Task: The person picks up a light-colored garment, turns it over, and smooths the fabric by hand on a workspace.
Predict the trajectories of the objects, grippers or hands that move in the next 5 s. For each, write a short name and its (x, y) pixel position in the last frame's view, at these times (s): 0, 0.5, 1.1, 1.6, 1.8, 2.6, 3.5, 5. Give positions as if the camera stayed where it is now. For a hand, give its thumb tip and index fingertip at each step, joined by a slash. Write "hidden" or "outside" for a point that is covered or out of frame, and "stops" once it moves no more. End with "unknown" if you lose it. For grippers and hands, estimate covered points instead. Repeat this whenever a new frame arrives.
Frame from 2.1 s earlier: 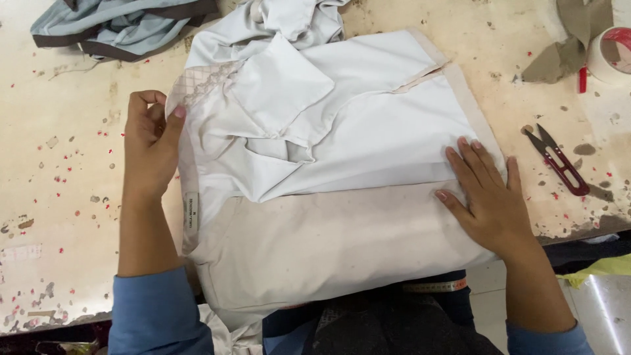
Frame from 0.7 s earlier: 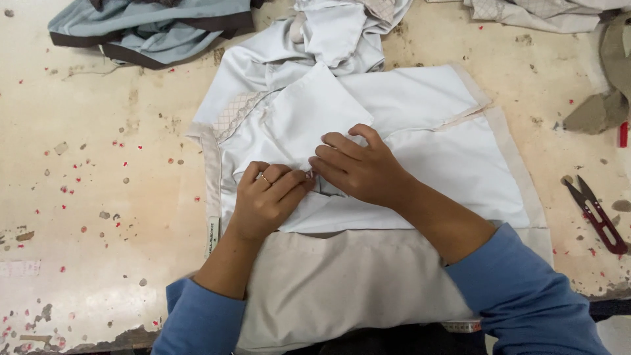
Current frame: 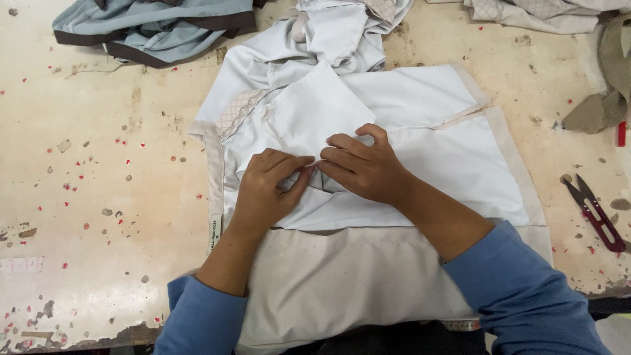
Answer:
beige shirt with white lining: (363, 212) (365, 213) (362, 205) (390, 209) (374, 207) stops
masking tape roll with red core: outside outside outside outside outside (338, 179) (361, 188) (317, 220)
left hand: (308, 168)/(311, 160) (312, 169)/(311, 164) (312, 169)/(313, 160) (285, 164)/(298, 144) (272, 160)/(280, 141) (309, 203)/(325, 180) (355, 226)/(351, 217) (308, 221)/(307, 179)
right hand: (322, 165)/(322, 166) (324, 164)/(323, 166) (404, 101)/(402, 84) outside outside (359, 160)/(340, 132) (359, 157)/(353, 133) (325, 216)/(321, 206)

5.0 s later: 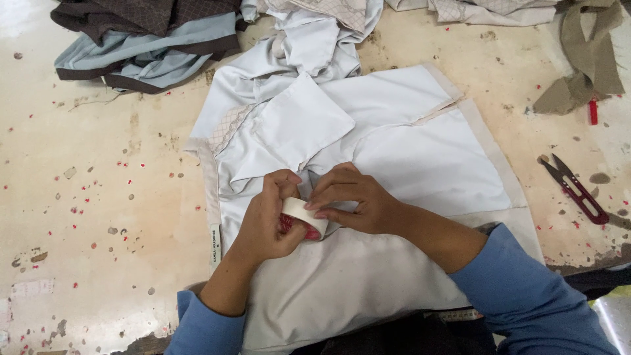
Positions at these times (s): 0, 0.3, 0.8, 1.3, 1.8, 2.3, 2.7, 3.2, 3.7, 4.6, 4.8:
masking tape roll with red core: (303, 219) (309, 222) (310, 222) (308, 219) (309, 196) (522, 83) (529, 92) stops
left hand: (300, 224)/(296, 185) (326, 245)/(311, 183) (334, 242)/(306, 173) (335, 236)/(307, 184) (293, 191)/(298, 185) (290, 171)/(292, 152) (287, 161)/(294, 157) (292, 167)/(294, 161) (298, 170)/(294, 169) (290, 173)/(296, 170) (290, 174)/(296, 174)
right hand: (314, 218)/(309, 208) (316, 208)/(316, 204) (315, 213)/(299, 200) (319, 211)/(321, 207) (340, 202)/(342, 202) (485, 87)/(491, 95) (319, 154)/(312, 145) (301, 160)/(298, 158) (300, 155)/(294, 151) (303, 169)/(307, 164) (302, 169)/(308, 164)

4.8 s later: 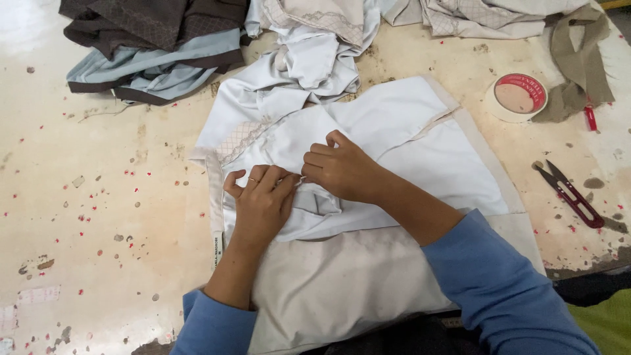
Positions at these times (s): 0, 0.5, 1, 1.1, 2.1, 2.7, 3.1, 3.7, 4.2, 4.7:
beige shirt with white lining: (360, 209) (364, 213) (381, 241) (380, 239) (402, 255) (384, 237) (387, 238) (381, 241) stops
left hand: (290, 182)/(296, 182) (311, 191)/(310, 190) (261, 170)/(240, 145) (266, 175)/(256, 158) (316, 206)/(296, 192) (302, 252)/(287, 215) (242, 299)/(239, 283) (243, 308)/(234, 289) (242, 310)/(238, 294) (245, 323)/(243, 299)
right hand: (302, 177)/(308, 172) (383, 127)/(375, 103) (479, 219)/(465, 205) (479, 200)/(453, 183) (494, 222)/(487, 184) (459, 244)/(450, 200) (405, 272)/(380, 240) (309, 272)/(274, 281) (318, 255)/(274, 259) (314, 257)/(269, 266)

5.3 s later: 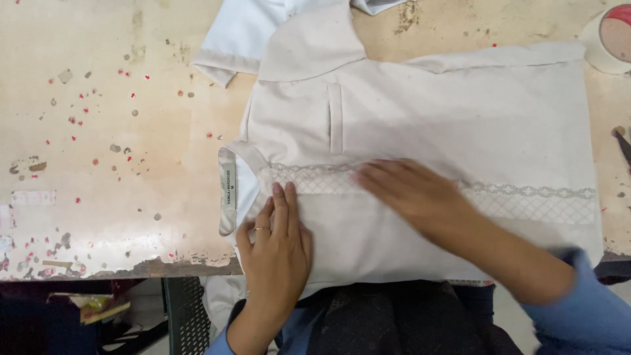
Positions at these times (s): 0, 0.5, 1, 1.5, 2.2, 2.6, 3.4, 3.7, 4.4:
beige shirt with white lining: (409, 163) (443, 171) (441, 167) (433, 167) (399, 178) (392, 186) (367, 102) (387, 119) (382, 115)
left hand: (298, 221)/(289, 184) (303, 213)/(304, 190) (295, 210)/(302, 185) (304, 218)/(300, 187) (225, 293)/(229, 289) (247, 304)/(247, 304) (218, 204)/(224, 178) (368, 216)/(367, 169) (366, 213)/(362, 164)
right hand: (394, 195)/(362, 174) (625, 173)/(602, 171) (625, 175)/(619, 164) (597, 182)/(607, 179) (349, 123)/(310, 118) (310, 111)/(285, 94) (504, 264)/(488, 235) (553, 231)/(542, 200) (501, 217)/(534, 181)

